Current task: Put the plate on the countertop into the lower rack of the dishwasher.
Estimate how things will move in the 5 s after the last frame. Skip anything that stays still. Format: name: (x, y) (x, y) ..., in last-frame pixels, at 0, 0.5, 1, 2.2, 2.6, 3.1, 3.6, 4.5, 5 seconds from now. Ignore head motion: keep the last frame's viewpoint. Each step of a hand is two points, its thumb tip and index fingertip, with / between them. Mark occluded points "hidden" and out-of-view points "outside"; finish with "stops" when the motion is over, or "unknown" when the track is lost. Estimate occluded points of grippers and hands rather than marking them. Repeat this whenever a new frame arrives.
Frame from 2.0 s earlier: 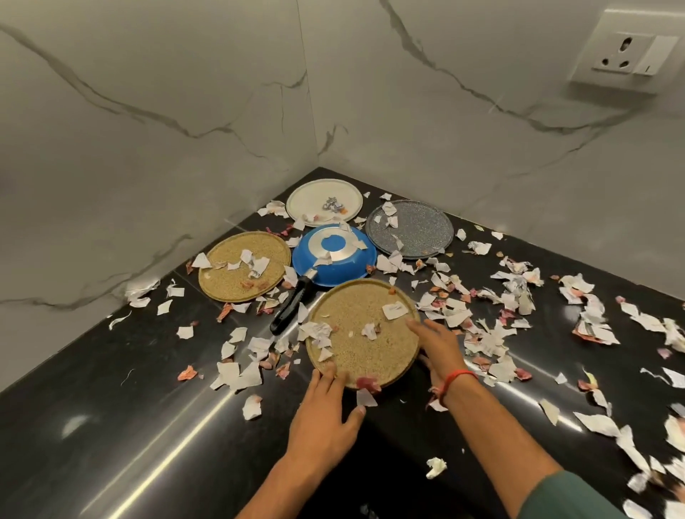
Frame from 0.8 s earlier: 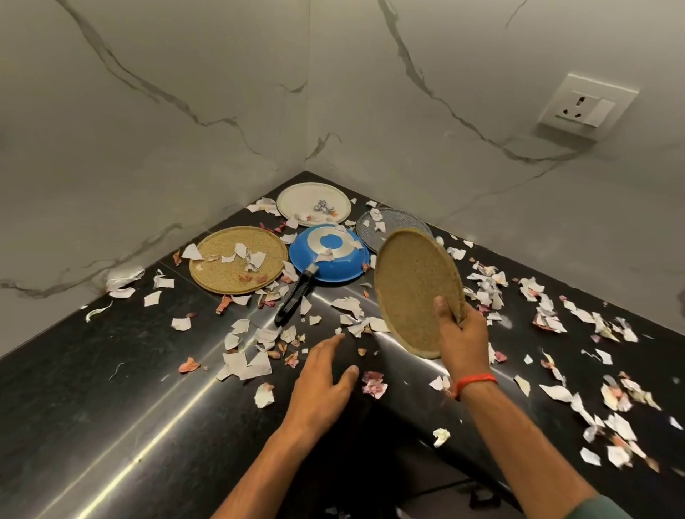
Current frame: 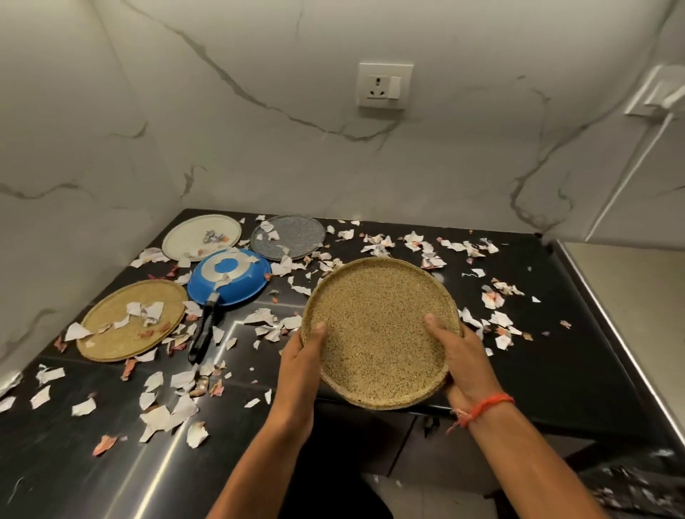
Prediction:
tan speckled plate: (381, 333) (578, 409) outside outside outside outside outside outside outside
left hand: (322, 322)/(330, 320) (504, 382)/(508, 374) outside outside outside outside outside outside outside
right hand: (424, 319)/(422, 312) (649, 411)/(633, 398) outside outside outside outside outside outside outside

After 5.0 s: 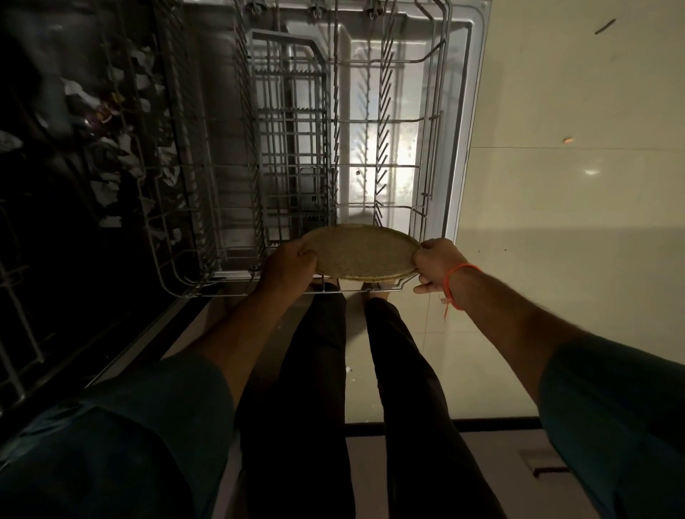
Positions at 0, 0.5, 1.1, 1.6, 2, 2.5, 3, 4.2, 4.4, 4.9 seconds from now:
left hand: (308, 253)/(316, 248) (316, 254)/(311, 231) (306, 251)/(278, 217) (316, 298)/(264, 238) unknown
right hand: (420, 265)/(409, 261) (409, 257)/(414, 233) (398, 248)/(414, 213) (378, 294)/(409, 236) unknown

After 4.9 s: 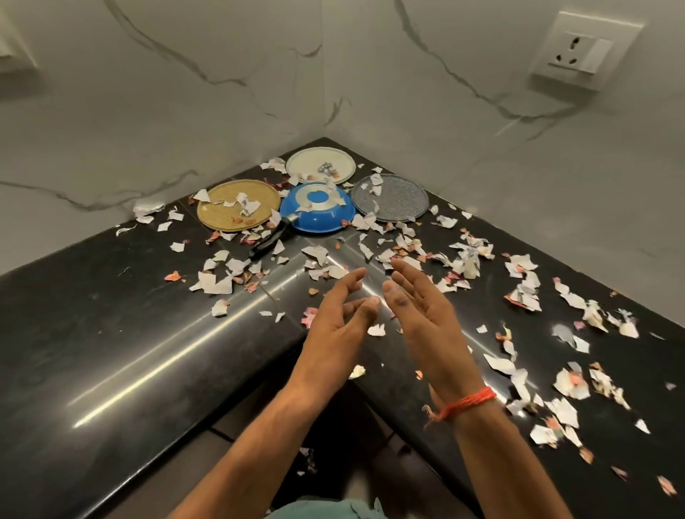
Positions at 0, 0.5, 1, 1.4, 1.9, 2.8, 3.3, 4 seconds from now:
tan speckled plate: (238, 204) (238, 204) (238, 204) (238, 204) (238, 204) (238, 204) (239, 222) (210, 189)
left hand: (376, 295)/(368, 262) (284, 267)/(280, 245) (261, 269)/(258, 255) (249, 230)/(242, 225) (251, 237)/(247, 221) (214, 236)/(192, 227) (206, 232)/(183, 225) (189, 163)/(183, 161)
right hand: (385, 283)/(391, 254) (301, 273)/(306, 252) (281, 272)/(288, 254) (288, 257)/(297, 240) (289, 254)/(299, 237) (243, 246)/(250, 244) (265, 259)/(271, 255) (252, 255)/(255, 252)

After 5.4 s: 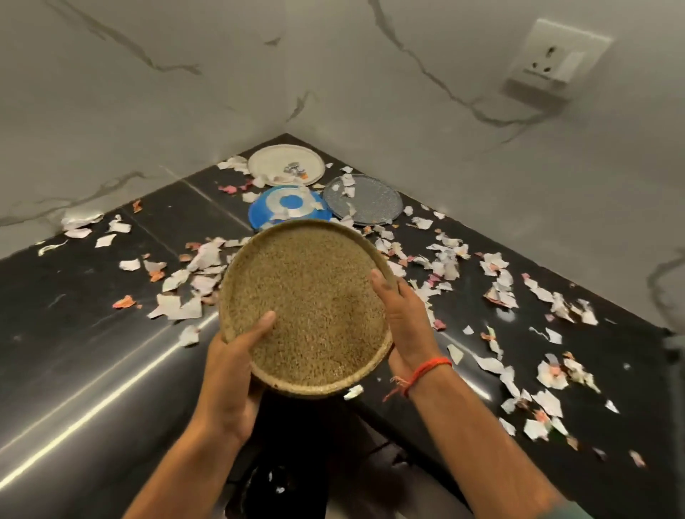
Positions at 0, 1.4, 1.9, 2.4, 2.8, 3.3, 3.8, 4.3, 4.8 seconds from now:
tan speckled plate: (307, 307) outside outside outside outside outside outside outside outside
left hand: (273, 315)/(267, 294) outside outside outside outside outside outside outside outside
right hand: (366, 270)/(366, 269) outside outside unknown

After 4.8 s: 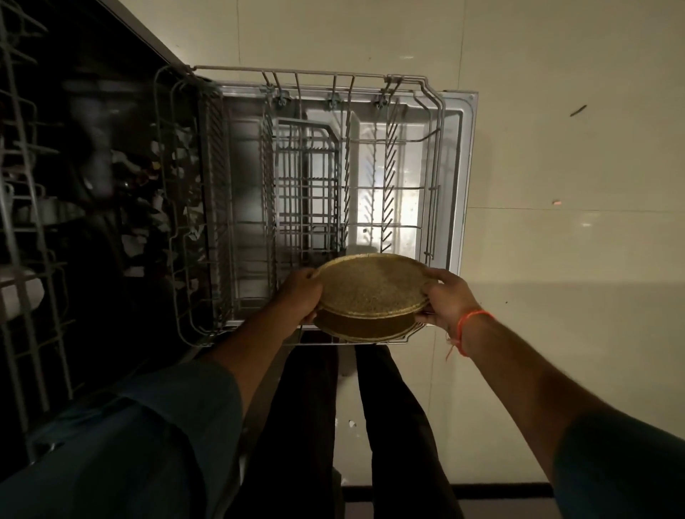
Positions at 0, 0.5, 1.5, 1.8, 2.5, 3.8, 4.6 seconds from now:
tan speckled plate: (372, 286) (377, 273) (367, 260) (372, 268) (372, 268) hidden hidden
left hand: (313, 285)/(328, 282) (324, 275)/(332, 270) (309, 256)/(302, 251) (306, 255)/(297, 236) unknown
right hand: (425, 290)/(418, 271) (428, 277)/(419, 266) (419, 263)/(421, 250) (407, 268)/(416, 247) unknown

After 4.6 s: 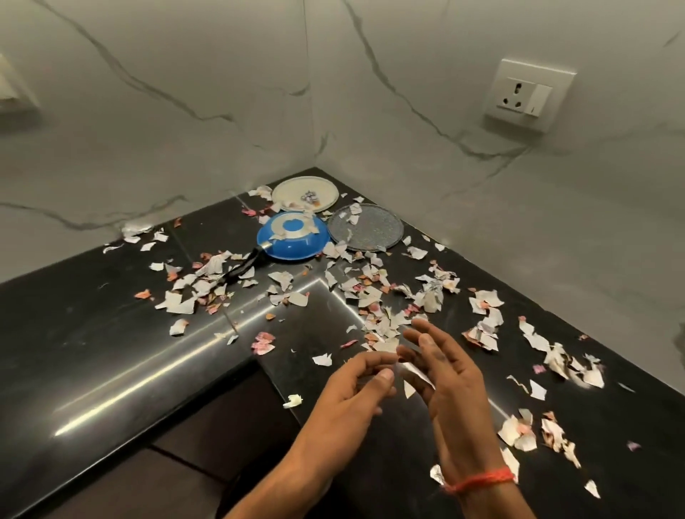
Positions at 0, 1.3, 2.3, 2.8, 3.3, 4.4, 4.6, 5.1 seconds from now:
grey speckled plate: (366, 228) (366, 228) (382, 205) (395, 210) (375, 308) outside outside outside
left hand: (386, 368)/(403, 355) (357, 226)/(353, 216) (369, 195)/(376, 183) (367, 217)/(381, 205) (337, 287)/(345, 289) outside outside outside
right hand: (422, 338)/(413, 320) (365, 242)/(367, 235) (389, 259)/(388, 255) (391, 265)/(397, 257) (413, 256)/(431, 272) outside outside unknown

